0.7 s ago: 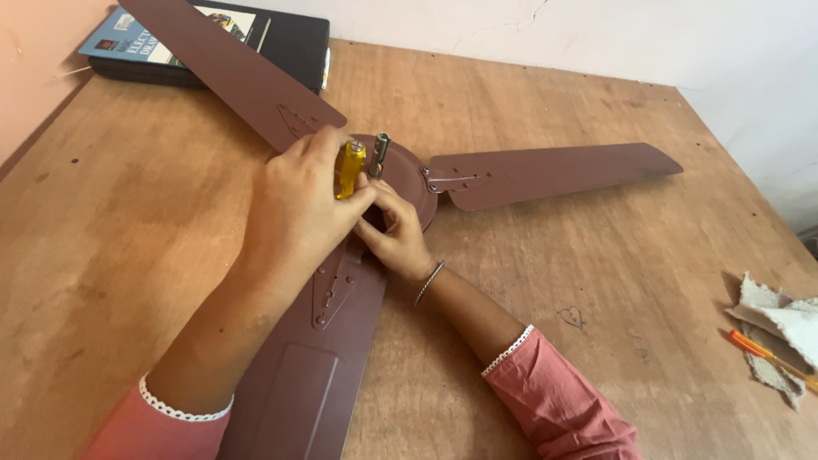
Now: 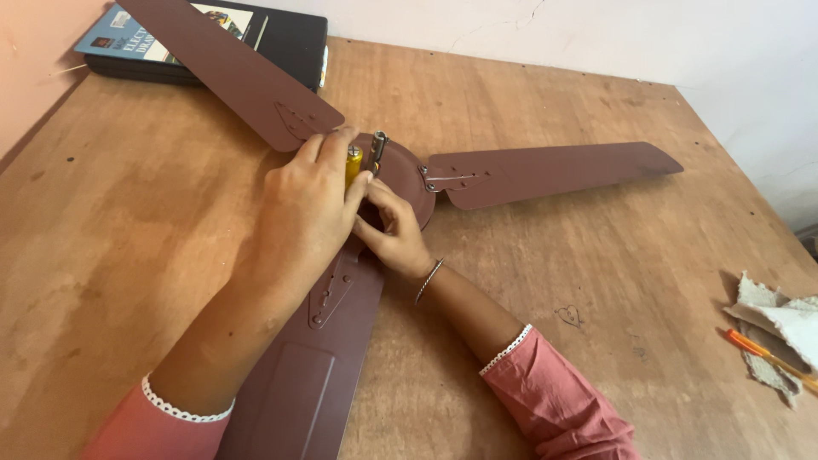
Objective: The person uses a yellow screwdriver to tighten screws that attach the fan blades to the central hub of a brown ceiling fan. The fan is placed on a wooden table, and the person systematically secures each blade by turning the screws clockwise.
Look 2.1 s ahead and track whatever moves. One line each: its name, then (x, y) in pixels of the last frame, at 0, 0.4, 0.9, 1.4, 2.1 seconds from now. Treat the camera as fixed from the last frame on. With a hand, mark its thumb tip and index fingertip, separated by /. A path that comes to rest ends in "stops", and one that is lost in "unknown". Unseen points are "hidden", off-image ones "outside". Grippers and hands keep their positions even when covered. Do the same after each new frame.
left hand: (364, 171)/(350, 129) (363, 175)/(331, 135) (360, 175)/(336, 145) (356, 184)/(331, 147) (355, 184)/(328, 162)

